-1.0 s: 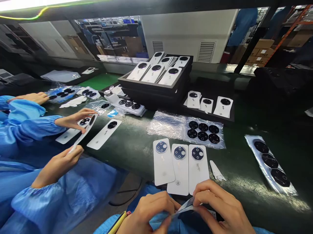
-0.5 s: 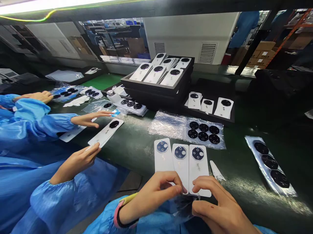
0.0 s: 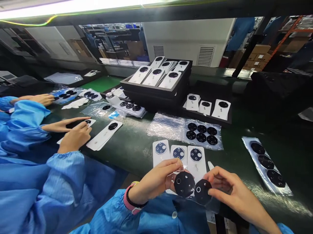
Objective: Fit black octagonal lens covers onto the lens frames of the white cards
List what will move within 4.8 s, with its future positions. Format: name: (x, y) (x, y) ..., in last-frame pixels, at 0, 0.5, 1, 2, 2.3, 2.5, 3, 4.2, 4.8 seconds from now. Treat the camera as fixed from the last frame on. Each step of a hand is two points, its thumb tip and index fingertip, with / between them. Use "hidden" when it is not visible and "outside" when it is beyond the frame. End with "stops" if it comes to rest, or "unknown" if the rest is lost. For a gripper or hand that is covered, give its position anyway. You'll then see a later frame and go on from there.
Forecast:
clear sheet of six black lens covers: (190, 187) (207, 170) (195, 179) (192, 169) (193, 168) (193, 168) (194, 168) (193, 166) (192, 165)
left hand: (185, 162)/(182, 170) (175, 171)/(192, 164) (183, 194)/(194, 185) (206, 199)/(212, 197) (209, 198)/(213, 198) (204, 190)/(211, 193) (205, 184)/(204, 186) (204, 183)/(205, 191) (204, 188)/(208, 192)
right hand: (206, 187)/(208, 188) (228, 165)/(232, 146) (210, 175)/(206, 163) (218, 194)/(209, 196) (217, 194)/(207, 195) (213, 194)/(207, 195) (210, 181)/(204, 183) (209, 182)/(206, 191) (213, 185)/(208, 192)

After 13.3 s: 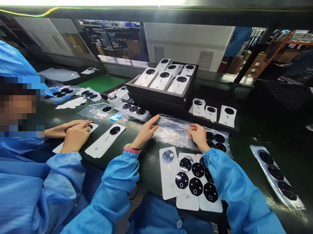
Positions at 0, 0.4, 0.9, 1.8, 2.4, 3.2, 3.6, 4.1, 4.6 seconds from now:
clear sheet of six black lens covers: (197, 178) (197, 178) (197, 178) (197, 178) (197, 178) (198, 177) (197, 177) (192, 179) (188, 160)
left hand: (158, 125)/(161, 115) (159, 129)/(161, 120) (158, 128)/(160, 119) (170, 132)/(173, 124) (175, 165)/(176, 169) (180, 165)/(179, 169) (181, 165)/(185, 160) (175, 168)/(184, 161) (171, 150)/(177, 143)
right hand: (185, 124)/(186, 125) (183, 126)/(186, 122) (182, 125)/(185, 120) (190, 143)/(188, 138) (230, 192)/(228, 195) (227, 187)/(226, 187) (225, 185)/(224, 179) (215, 180)/(215, 187) (208, 163)/(212, 166)

